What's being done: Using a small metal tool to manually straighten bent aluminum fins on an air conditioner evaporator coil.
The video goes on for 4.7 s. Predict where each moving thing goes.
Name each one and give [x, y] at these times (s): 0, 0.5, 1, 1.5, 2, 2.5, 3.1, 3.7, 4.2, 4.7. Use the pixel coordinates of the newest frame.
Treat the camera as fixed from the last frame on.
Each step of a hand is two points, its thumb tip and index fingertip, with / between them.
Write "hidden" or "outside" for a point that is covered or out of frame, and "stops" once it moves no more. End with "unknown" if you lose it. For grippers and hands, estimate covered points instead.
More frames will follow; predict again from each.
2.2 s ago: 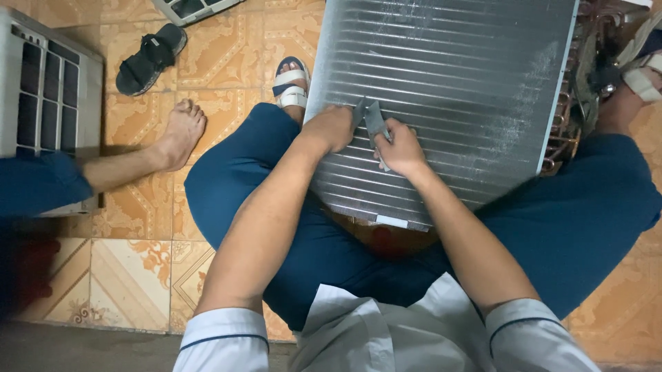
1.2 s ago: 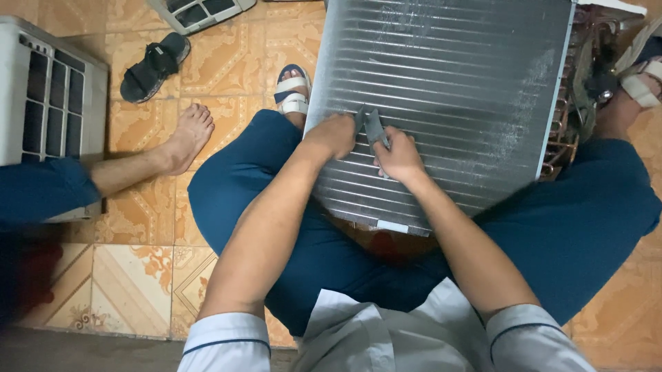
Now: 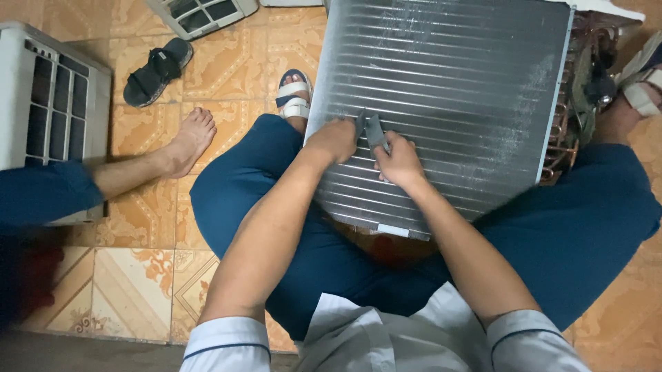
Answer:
left hand: [348, 141]/[345, 139] [351, 140]/[348, 139] [356, 128]/[352, 125] [350, 135]/[345, 137] [348, 134]/[345, 133] [348, 136]/[345, 133] [348, 137]/[344, 135] [345, 137]/[344, 132] [344, 138]/[342, 129] [351, 134]/[350, 128]
right hand: [378, 149]/[376, 150] [374, 144]/[372, 144] [384, 133]/[378, 124] [380, 143]/[374, 139] [378, 144]/[371, 138] [378, 144]/[372, 139] [374, 145]/[370, 139] [373, 143]/[368, 138] stops

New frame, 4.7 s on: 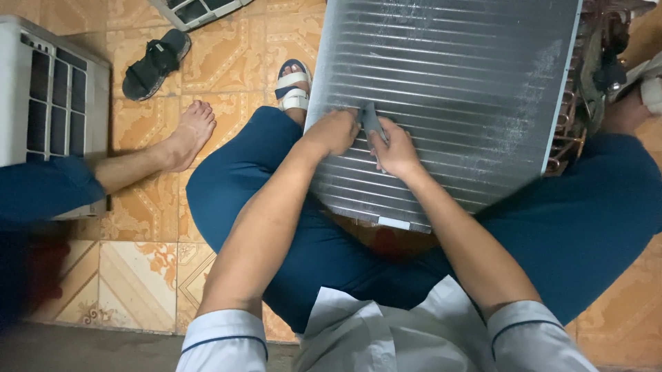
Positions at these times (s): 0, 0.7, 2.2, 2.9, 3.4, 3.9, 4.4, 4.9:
flat silver metal plate: [373, 128] [393, 130] [382, 133] stops
left hand: [352, 126]/[352, 120] [345, 127]/[343, 120] [348, 131]/[344, 133] [349, 127]/[345, 125] [348, 131]/[346, 128] [347, 128]/[344, 122] stops
right hand: [373, 132]/[368, 126] [387, 130]/[385, 124] [372, 137]/[376, 128] [376, 137]/[373, 132] [377, 136]/[375, 130] stops

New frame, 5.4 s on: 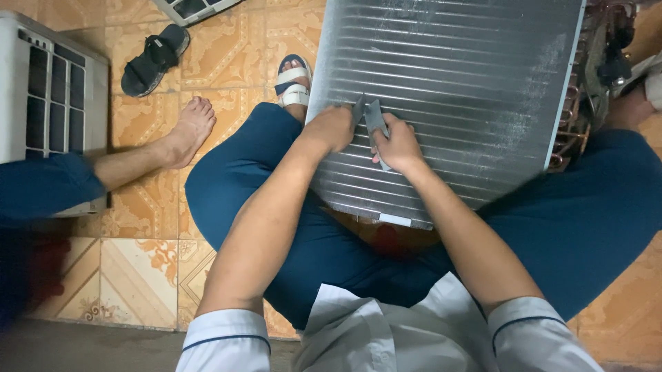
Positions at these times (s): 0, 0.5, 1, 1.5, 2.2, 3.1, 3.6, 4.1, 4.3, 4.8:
thin gray metal blade: [358, 111] [359, 110] [358, 95] [356, 108] [359, 108] [358, 110] [360, 112] [349, 102] [353, 106] [357, 107]
flat silver metal plate: [378, 127] [376, 125] [387, 112] [380, 125] [378, 125] [378, 125] [375, 124] [391, 116] [384, 122] [379, 123]
left hand: [347, 125]/[344, 116] [348, 124]/[347, 116] [351, 110]/[346, 108] [346, 121]/[344, 120] [348, 121]/[347, 119] [348, 121]/[346, 120] [356, 119]/[356, 117] [341, 117]/[339, 117] [341, 123]/[341, 111] [346, 119]/[343, 111]
right hand: [373, 132]/[376, 122] [371, 129]/[370, 124] [385, 113]/[381, 106] [379, 127]/[374, 123] [378, 127]/[374, 122] [377, 128]/[374, 123] [374, 127]/[367, 120] [387, 116]/[386, 113] [381, 119]/[379, 118] [380, 121]/[377, 121]

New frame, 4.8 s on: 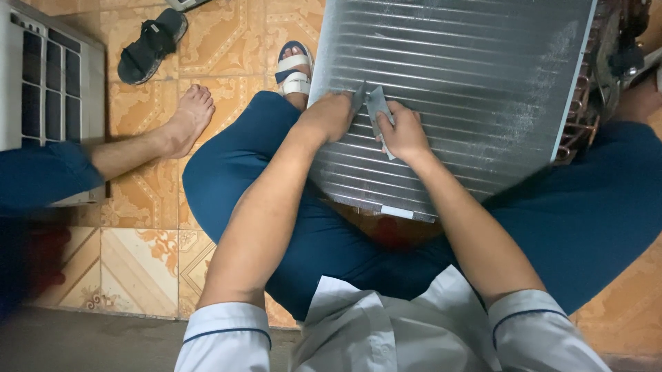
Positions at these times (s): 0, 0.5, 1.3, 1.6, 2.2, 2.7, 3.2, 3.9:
flat silver metal plate: [381, 116] [379, 115] [379, 116] [378, 115] [375, 120] [395, 110] stops
right hand: [382, 114]/[379, 114] [378, 113]/[376, 112] [378, 115]/[375, 114] [378, 115]/[379, 115] [373, 118]/[370, 117] [392, 106]/[390, 100] [386, 113]/[387, 106] [383, 117]/[386, 109]

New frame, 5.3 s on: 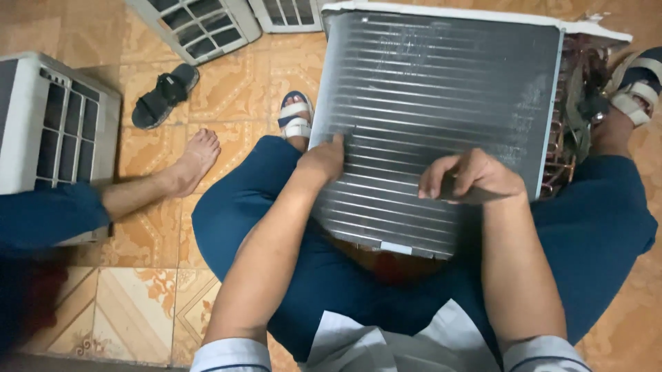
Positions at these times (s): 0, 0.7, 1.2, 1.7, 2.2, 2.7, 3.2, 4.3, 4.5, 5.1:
flat silver metal plate: [451, 186] [418, 185] [414, 202] [414, 194] [413, 195] [413, 195] [433, 187] [432, 153] [410, 144] [387, 158]
left hand: [336, 157]/[336, 147] [332, 152]/[335, 143] [330, 154]/[333, 146] [331, 166]/[334, 152] [329, 160]/[331, 156] [329, 165]/[332, 153] [330, 163]/[332, 152] [331, 142]/[331, 144] [341, 151]/[335, 140] [347, 158]/[343, 142]
right hand: [449, 200]/[461, 201] [431, 188]/[428, 178] [423, 203]/[420, 197] [417, 196]/[425, 188] [417, 197]/[423, 190] [416, 195]/[422, 186] [440, 198]/[434, 182] [442, 159]/[442, 157] [406, 137]/[408, 137] [381, 158]/[383, 157]

